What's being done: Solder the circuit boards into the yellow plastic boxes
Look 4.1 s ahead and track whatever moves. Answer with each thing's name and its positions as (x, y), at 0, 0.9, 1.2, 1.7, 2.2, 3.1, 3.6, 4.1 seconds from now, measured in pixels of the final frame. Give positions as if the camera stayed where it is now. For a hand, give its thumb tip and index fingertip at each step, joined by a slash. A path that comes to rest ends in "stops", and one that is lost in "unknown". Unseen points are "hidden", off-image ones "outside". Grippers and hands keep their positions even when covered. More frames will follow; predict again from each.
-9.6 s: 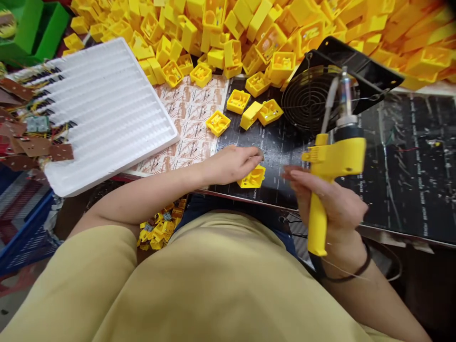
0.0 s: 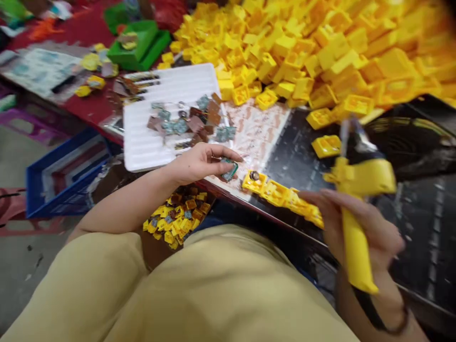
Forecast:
yellow soldering gun: hidden (351, 146) (289, 159) (312, 185) (341, 218) (323, 209) (320, 187) (316, 166)
yellow plastic box: (254, 182) (254, 182) (254, 182) (254, 182) (254, 182) (254, 182) (254, 182) (275, 180)
wired circuit board assembly: (228, 171) (266, 180) (236, 169) (249, 172) (256, 171) hidden hidden hidden
left hand: (240, 173)/(240, 164) (285, 180)/(275, 179) (239, 170)/(245, 174) (253, 180)/(253, 182) (256, 173)/(256, 175) (255, 174)/(255, 176) (259, 173)/(258, 175) (257, 178)/(255, 181)

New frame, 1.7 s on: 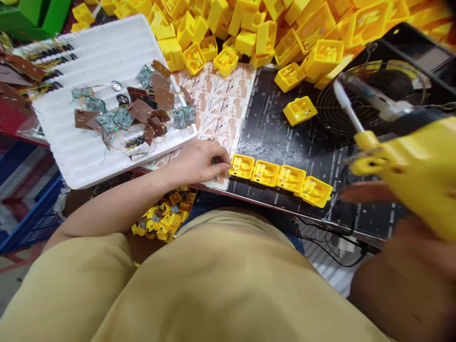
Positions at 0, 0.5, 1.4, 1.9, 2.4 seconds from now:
yellow soldering gun: (282, 163) (314, 194) (296, 187) (291, 164) (285, 141)
left hand: (225, 166)/(226, 167) (227, 157)/(227, 159) (226, 159)/(227, 159) (229, 157)/(230, 159) (228, 163)/(228, 166)

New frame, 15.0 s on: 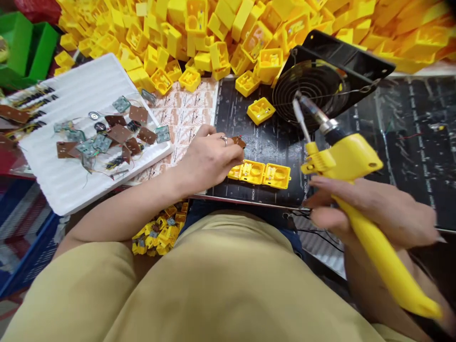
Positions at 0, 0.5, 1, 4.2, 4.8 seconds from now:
yellow soldering gun: hidden (331, 189) (300, 195) hidden (378, 170)
left hand: (238, 155)/(236, 160) (242, 155)/(234, 163) (240, 161)/(235, 164) (238, 167)/(233, 172) (244, 130)/(230, 130)

